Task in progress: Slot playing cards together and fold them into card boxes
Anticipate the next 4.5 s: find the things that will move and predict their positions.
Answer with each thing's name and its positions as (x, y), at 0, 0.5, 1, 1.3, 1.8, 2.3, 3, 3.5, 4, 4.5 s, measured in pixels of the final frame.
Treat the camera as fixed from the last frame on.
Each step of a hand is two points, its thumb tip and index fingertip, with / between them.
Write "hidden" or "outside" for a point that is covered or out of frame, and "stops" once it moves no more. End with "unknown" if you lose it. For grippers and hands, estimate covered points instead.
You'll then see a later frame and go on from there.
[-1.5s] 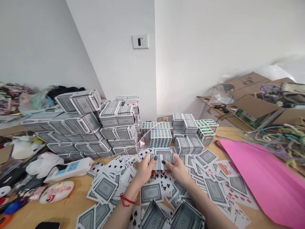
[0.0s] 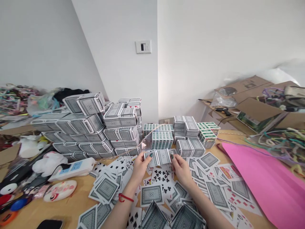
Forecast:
interlocked folded playing cards: (160, 157) (156, 159) (158, 161) (154, 162) (145, 160) (151, 160) (145, 158) stops
clubs playing card with gray back: (161, 175) (161, 175) (167, 171) (170, 169) (173, 170) (171, 166) (161, 162) stops
gray-backed playing card: (152, 195) (152, 195) (153, 185) (165, 197) stops
left hand: (151, 156)/(151, 155) (147, 153)/(145, 148) (154, 161)/(150, 149) (152, 160)/(150, 150) (146, 153)/(151, 153) (150, 155)/(149, 157) (142, 154)/(141, 158) stops
right hand: (172, 158)/(169, 161) (159, 187)/(162, 172) (162, 177)/(165, 176) (170, 162)/(172, 167) (173, 161)/(171, 161) (170, 160)/(169, 154) (167, 164)/(165, 159) (166, 164)/(163, 161) (167, 164)/(163, 163) (167, 163)/(165, 164)

